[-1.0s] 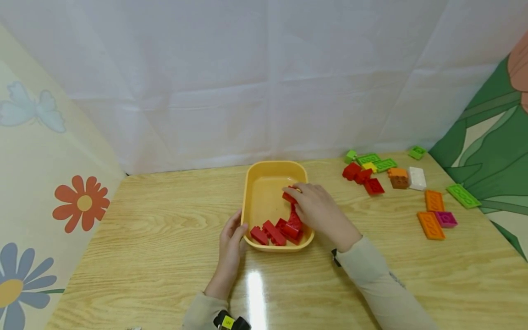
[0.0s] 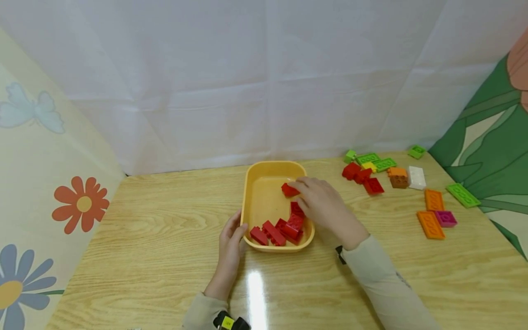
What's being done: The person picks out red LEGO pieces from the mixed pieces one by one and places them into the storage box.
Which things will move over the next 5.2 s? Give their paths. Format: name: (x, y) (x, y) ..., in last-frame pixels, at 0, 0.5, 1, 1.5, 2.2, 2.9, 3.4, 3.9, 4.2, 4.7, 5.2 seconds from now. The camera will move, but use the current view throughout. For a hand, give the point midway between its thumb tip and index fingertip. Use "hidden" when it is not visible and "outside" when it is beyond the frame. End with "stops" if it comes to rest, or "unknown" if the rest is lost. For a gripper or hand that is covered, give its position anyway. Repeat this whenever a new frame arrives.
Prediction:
right hand: (302, 193) (310, 186) (320, 181) (339, 174) (370, 167) (381, 174) (380, 179) (378, 185) (377, 188) stops

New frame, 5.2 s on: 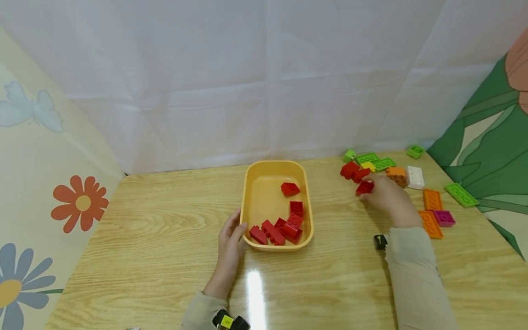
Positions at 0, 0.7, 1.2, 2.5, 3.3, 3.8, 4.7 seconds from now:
red LEGO brick: (365, 188) (360, 181) (347, 177) (310, 184) (296, 193) stops
right hand: (373, 188) (365, 180) (355, 177) (318, 185) (305, 195) stops

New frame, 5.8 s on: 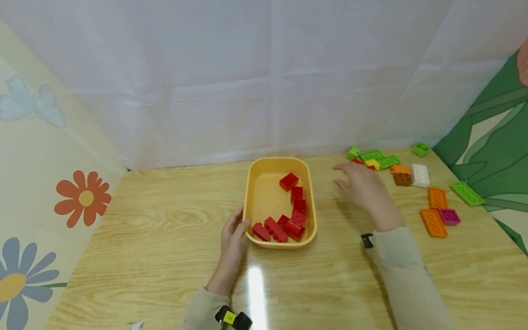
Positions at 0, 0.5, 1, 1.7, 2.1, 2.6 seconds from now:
right hand: (345, 174) (362, 171) (368, 175) stops

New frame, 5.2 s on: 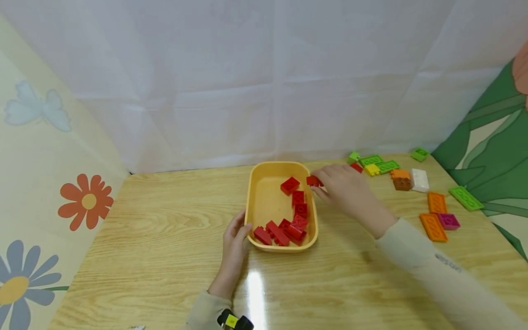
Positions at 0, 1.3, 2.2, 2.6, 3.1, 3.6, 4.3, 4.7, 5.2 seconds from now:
red LEGO brick: (314, 182) (279, 213) stops
red LEGO brick: (356, 168) (356, 168) (356, 168) (356, 168) (356, 168) (356, 168) (356, 168) (356, 168) (346, 175)
right hand: (323, 183) (290, 216) (286, 215) (288, 208) (300, 195) (316, 183) (343, 176) (350, 175) (353, 176)

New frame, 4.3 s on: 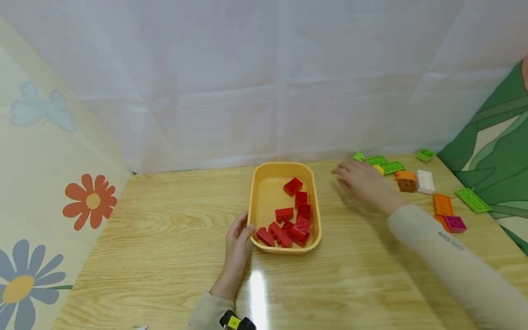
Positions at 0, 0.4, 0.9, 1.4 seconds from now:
right hand: (347, 177) (354, 176) (357, 177) (360, 176)

